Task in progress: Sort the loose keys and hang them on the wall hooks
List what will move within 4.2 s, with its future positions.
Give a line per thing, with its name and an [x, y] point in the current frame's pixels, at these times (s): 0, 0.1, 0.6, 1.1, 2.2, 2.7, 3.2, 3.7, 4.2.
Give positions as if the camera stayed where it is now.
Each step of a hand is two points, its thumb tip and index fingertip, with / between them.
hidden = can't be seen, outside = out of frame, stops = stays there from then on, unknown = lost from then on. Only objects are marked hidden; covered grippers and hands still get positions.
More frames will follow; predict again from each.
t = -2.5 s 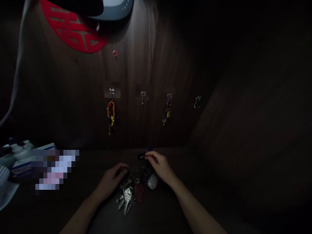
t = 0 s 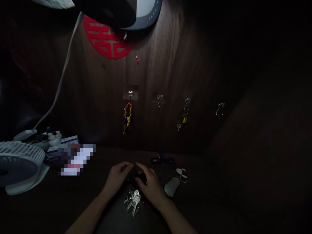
small dark key set: [137, 172] [137, 172] [142, 171] [140, 173] [189, 124] [188, 117] [186, 121] [185, 119] [185, 119]
left hand: [133, 165]/[135, 168] [133, 165]/[136, 169] [139, 176]/[141, 167] [139, 172]/[142, 174] [135, 173]/[139, 171] [135, 172]/[139, 171] [135, 172]/[138, 171] [135, 172]/[138, 172] [138, 176]/[142, 173]
right hand: [138, 180]/[136, 164] [140, 178]/[137, 163] [147, 166]/[146, 167] [145, 170]/[141, 167] [192, 117]/[189, 117] [188, 110]/[188, 110] [189, 121]/[188, 119] [164, 158]/[161, 158] [149, 174]/[144, 175]

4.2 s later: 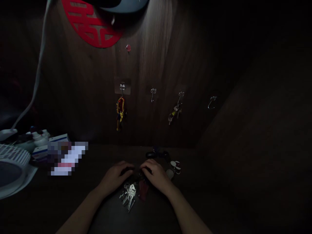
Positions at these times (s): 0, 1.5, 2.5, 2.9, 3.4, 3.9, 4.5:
small brass key set: hidden [134, 168] [139, 170] [137, 167] [149, 157] [178, 112] [177, 113]
left hand: [133, 171]/[137, 168] [133, 161]/[131, 164] [137, 170]/[140, 170] [135, 165]/[137, 165] [133, 164]/[135, 161] [135, 166]/[135, 164] [135, 166]/[135, 165]
right hand: [144, 168]/[139, 170] [140, 166]/[138, 164] [143, 157]/[144, 162] [142, 163]/[139, 159] [152, 155]/[151, 157] [183, 105]/[183, 107] [178, 112]/[178, 116]

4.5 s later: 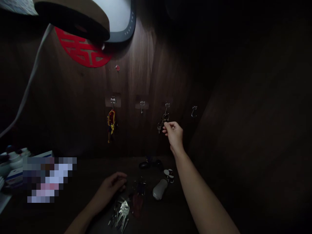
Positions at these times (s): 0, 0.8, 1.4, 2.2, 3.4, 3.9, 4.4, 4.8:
left hand: [127, 179]/[127, 178] [125, 180]/[126, 178] [131, 191]/[137, 185] [108, 175]/[111, 172] [121, 174]/[119, 177] [124, 177]/[124, 180] [127, 185]/[129, 174] [125, 182]/[128, 173]
right hand: [165, 122]/[166, 125] [143, 173]/[145, 178] [144, 176]/[143, 179] [132, 199]/[127, 200] [133, 183]/[129, 178] [134, 182]/[128, 178] [134, 181]/[129, 180] [136, 179]/[131, 178]

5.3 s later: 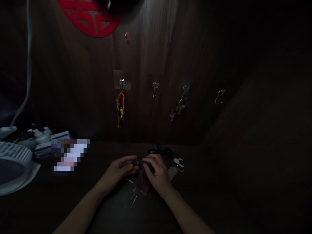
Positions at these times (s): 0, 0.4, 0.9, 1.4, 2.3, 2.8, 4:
dull metal key set: [139, 168] [139, 167] [141, 170] [141, 169] [188, 107] [185, 106] [183, 108]
left hand: [134, 165]/[137, 157] [138, 170]/[140, 158] [138, 170]/[139, 158] [138, 167]/[141, 159] [140, 169]/[142, 169] [139, 168]/[141, 168] [135, 165]/[137, 164]
right hand: [146, 165]/[142, 161] [142, 166]/[143, 165] [145, 166]/[144, 167] [149, 164]/[146, 166] [192, 99]/[192, 102] [188, 99]/[188, 103] [151, 165]/[146, 167]

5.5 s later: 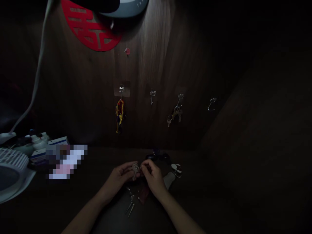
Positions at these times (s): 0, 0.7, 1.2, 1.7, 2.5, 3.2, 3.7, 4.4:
large silver key set: [136, 171] [133, 168] [135, 170] [134, 169] [135, 173] [177, 116] [178, 112] [173, 112]
right hand: [141, 165]/[140, 168] [136, 174]/[135, 166] [142, 165]/[137, 165] [143, 164]/[139, 162] [142, 170]/[138, 172] [181, 110]/[181, 113] [183, 104]/[185, 109] [176, 105]/[183, 109]

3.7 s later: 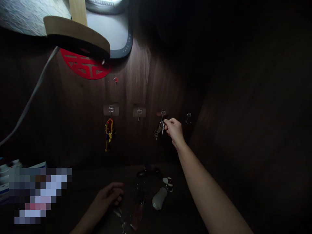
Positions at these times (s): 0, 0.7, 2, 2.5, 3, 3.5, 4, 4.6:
small silver key set: [123, 227] [123, 227] [128, 228] [136, 206] [130, 195] [130, 192] [142, 188] [175, 132]
left hand: [122, 188]/[124, 186] [122, 190]/[124, 186] [122, 196]/[126, 191] [129, 206]/[135, 200] [129, 195]/[133, 192] [127, 192]/[130, 190] [126, 190]/[128, 189] [128, 192]/[130, 192]
right hand: [165, 120]/[167, 125] [160, 121]/[166, 124] [130, 212]/[130, 216] [135, 191]/[136, 197] [132, 195]/[133, 190] [134, 197]/[133, 198] [143, 185]/[143, 188] [177, 124]/[177, 126]

